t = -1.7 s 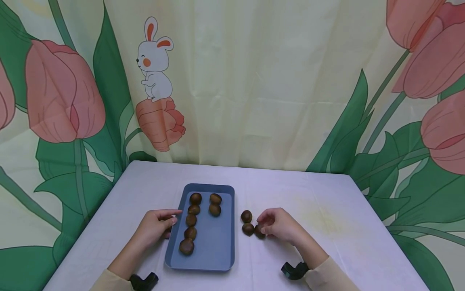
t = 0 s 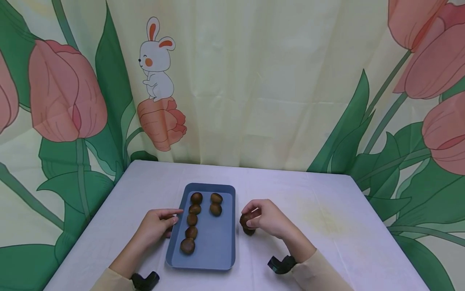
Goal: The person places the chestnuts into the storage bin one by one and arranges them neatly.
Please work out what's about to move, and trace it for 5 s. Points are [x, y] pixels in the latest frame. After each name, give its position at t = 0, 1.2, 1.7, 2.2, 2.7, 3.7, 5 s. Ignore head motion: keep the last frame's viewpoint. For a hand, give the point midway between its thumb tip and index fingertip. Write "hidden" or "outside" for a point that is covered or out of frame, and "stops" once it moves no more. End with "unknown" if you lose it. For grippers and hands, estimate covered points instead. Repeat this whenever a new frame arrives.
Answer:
brown chestnut: [246, 220] [216, 218] stops
right hand: [247, 221] [215, 219] [216, 222] [217, 219] [218, 216] [223, 219] [251, 213]

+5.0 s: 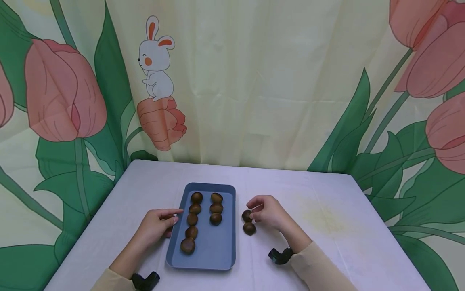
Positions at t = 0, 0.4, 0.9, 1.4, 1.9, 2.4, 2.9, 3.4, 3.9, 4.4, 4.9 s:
brown chestnut: [247, 216] [247, 216] [251, 217] [251, 217] [246, 214] [232, 217] [218, 223] [214, 230] [214, 233] stops
right hand: [252, 213] [249, 214] [251, 218] [252, 217] [246, 214] [232, 217] [217, 224] [212, 231] stops

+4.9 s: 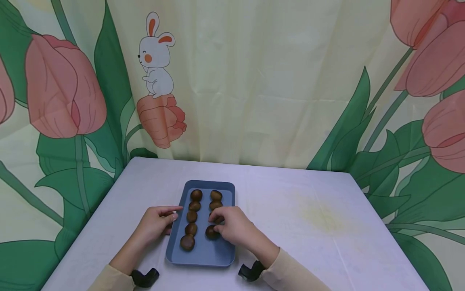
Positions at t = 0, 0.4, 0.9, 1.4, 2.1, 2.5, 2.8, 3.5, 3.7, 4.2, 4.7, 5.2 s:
right hand: [213, 228] [210, 232] [208, 237] [210, 234] [214, 227] [221, 221] [226, 219] [245, 214] [249, 216] [252, 223] [250, 227] [248, 230]

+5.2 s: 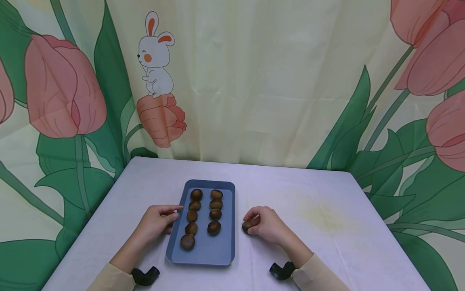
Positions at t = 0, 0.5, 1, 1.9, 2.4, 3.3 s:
brown chestnut: [248, 227] [244, 224] [232, 227] [213, 243] [214, 245] [210, 244]
right hand: [248, 230] [245, 225] [233, 229] [214, 247] [214, 247] [213, 241]

